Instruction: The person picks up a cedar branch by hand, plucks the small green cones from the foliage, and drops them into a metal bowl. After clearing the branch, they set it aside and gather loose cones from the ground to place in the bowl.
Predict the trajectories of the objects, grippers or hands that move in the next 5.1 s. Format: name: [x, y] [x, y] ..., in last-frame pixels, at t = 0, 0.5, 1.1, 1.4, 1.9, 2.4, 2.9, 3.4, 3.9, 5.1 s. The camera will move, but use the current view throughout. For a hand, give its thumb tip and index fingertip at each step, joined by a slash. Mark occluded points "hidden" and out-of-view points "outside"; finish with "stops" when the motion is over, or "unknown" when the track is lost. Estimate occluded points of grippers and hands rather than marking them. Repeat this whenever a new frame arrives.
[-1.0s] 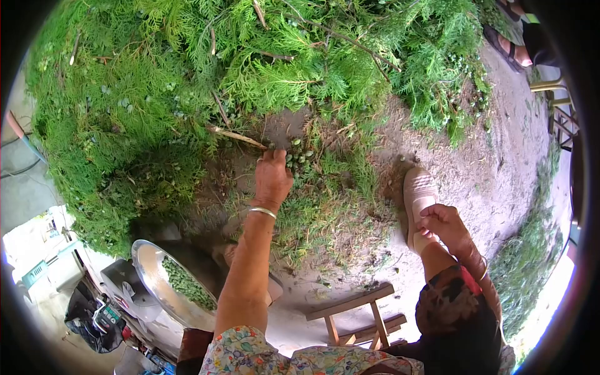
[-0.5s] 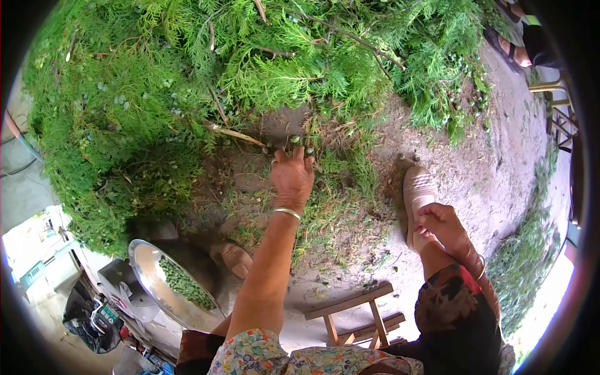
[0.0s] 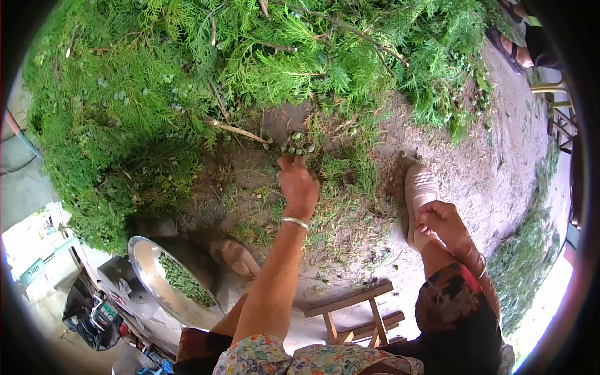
handful of small green cones: hidden [366, 203] [346, 164] [352, 166] [364, 170] hidden hidden hidden hidden hidden
left hand: [304, 168]/[301, 159] [357, 200]/[367, 187] [363, 159]/[361, 157] [363, 136]/[353, 124] [360, 157]/[368, 152] [175, 274]/[174, 271] [266, 164]/[266, 161] [270, 148]/[266, 143] [257, 147]/[263, 145] [277, 147]/[277, 147]
right hand: [425, 215]/[421, 217] [410, 202]/[403, 182] [405, 209]/[407, 208] [406, 211]/[407, 210] [408, 214]/[407, 214] [410, 211]/[407, 209] stops

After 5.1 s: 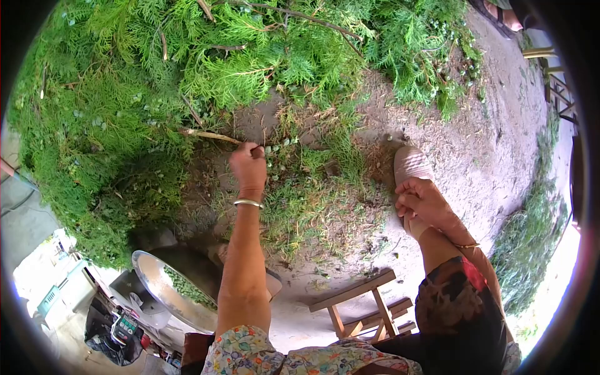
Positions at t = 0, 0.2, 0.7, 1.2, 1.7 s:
handful of small green cones: [240, 163] [241, 164] [249, 160] [258, 156] [267, 153]
left hand: [254, 147]/[255, 147] [252, 158]/[255, 157] [252, 145]/[255, 143] [272, 143]/[268, 142] [274, 152]/[274, 147]

